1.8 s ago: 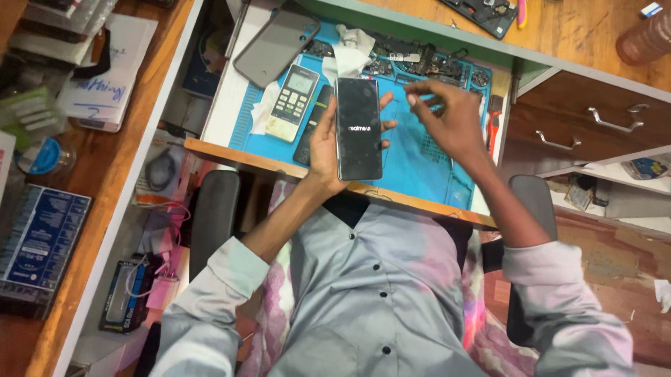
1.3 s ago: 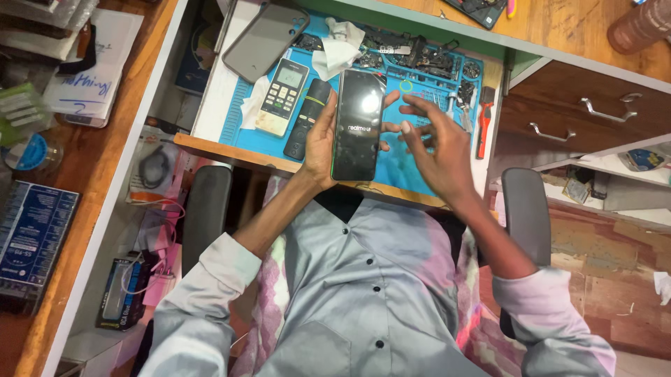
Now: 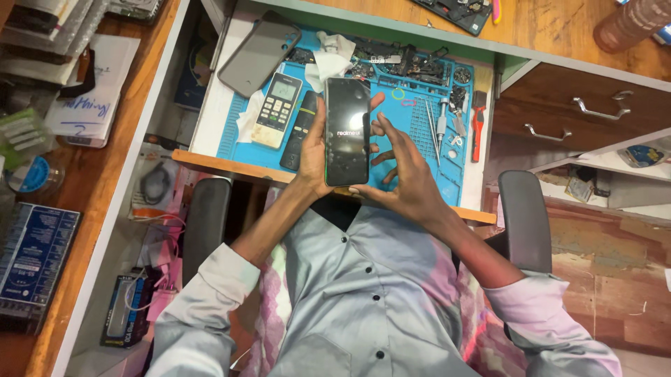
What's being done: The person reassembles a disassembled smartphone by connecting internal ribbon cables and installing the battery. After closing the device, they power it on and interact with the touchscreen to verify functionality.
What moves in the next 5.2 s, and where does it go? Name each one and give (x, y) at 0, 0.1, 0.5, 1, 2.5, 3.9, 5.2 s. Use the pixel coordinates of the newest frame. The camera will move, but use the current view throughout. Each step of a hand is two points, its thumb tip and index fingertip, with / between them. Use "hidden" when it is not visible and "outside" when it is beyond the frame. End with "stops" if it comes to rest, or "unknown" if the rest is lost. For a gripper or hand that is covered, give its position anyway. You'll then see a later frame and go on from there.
left hand: (314, 99)/(362, 87) (313, 97)/(360, 86) (311, 97)/(356, 83) (312, 102)/(353, 88) (309, 101)/(350, 85) (326, 96)/(369, 83) (323, 97)/(376, 90)
right hand: (354, 195)/(383, 115) (354, 192)/(384, 115) (352, 189)/(379, 119) (356, 190)/(377, 119) (359, 190)/(383, 118) (368, 188)/(387, 124) (389, 162)/(376, 170)

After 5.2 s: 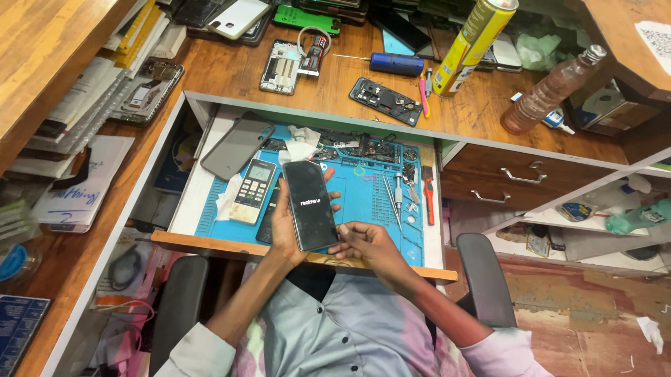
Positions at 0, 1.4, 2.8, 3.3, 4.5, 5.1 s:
black realme smartphone: (310, 204) (318, 208) (322, 209) (321, 207) (278, 187) (298, 187)
left hand: (278, 178)/(323, 169) (288, 179)/(337, 175) (291, 180)/(344, 178) (291, 178)/(343, 176) (239, 165)/(277, 145) (262, 164)/(307, 150)
right hand: (343, 228)/(332, 236) (345, 230)/(334, 233) (347, 234)/(341, 234) (349, 231)/(340, 234) (329, 240)/(341, 206) (325, 231)/(323, 220)

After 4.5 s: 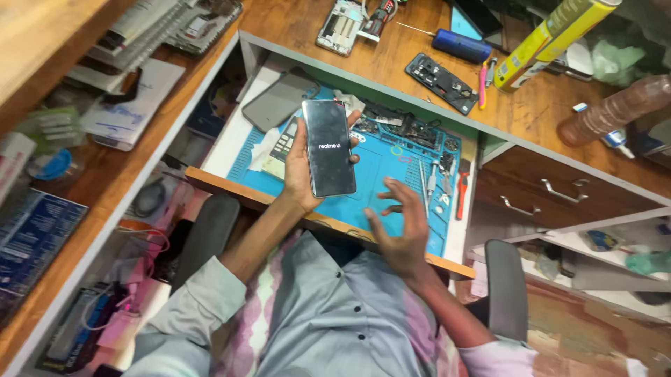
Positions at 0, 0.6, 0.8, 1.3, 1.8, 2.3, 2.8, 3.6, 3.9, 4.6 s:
black realme smartphone: (329, 148) (349, 152) (348, 153) (333, 145) (353, 163) (353, 164) (357, 162) (358, 168) (362, 172) (366, 176)
left hand: (297, 116)/(338, 105) (319, 121)/(366, 117) (320, 121)/(363, 114) (302, 119)/(344, 107) (327, 131)/(370, 124) (324, 131)/(367, 124) (330, 127)/(384, 133) (333, 131)/(379, 132) (338, 134)/(382, 134) (345, 137)/(397, 148)
right hand: (367, 212)/(389, 181) (361, 202)/(361, 191) (372, 198)/(368, 190) (380, 201)/(375, 190) (397, 185)/(397, 173) (397, 188)/(400, 172) (372, 212)/(374, 199) (380, 213)/(375, 203) (372, 221)/(371, 211) (369, 224)/(369, 216)

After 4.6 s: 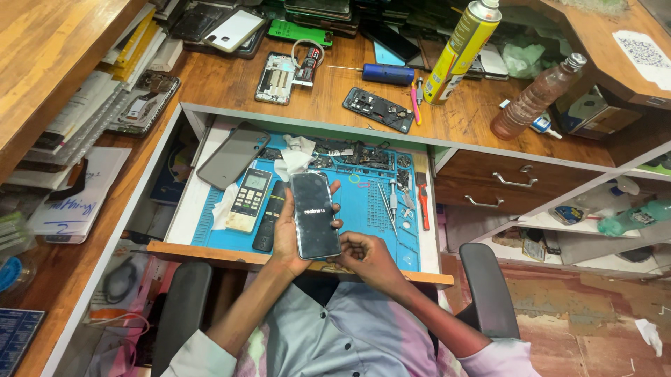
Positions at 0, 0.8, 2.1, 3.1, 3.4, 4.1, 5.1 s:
black realme smartphone: (315, 216) (302, 208) (299, 210) (310, 215) stops
left hand: (285, 185)/(336, 183) (270, 183)/(306, 169) (266, 183)/(305, 170) (279, 187)/(315, 176) stops
right hand: (333, 258)/(332, 252) (333, 254)/(334, 252) (354, 226)/(351, 215) (351, 235)/(347, 224) (351, 238)/(345, 231) (351, 232)/(348, 228) (350, 235)/(347, 236)

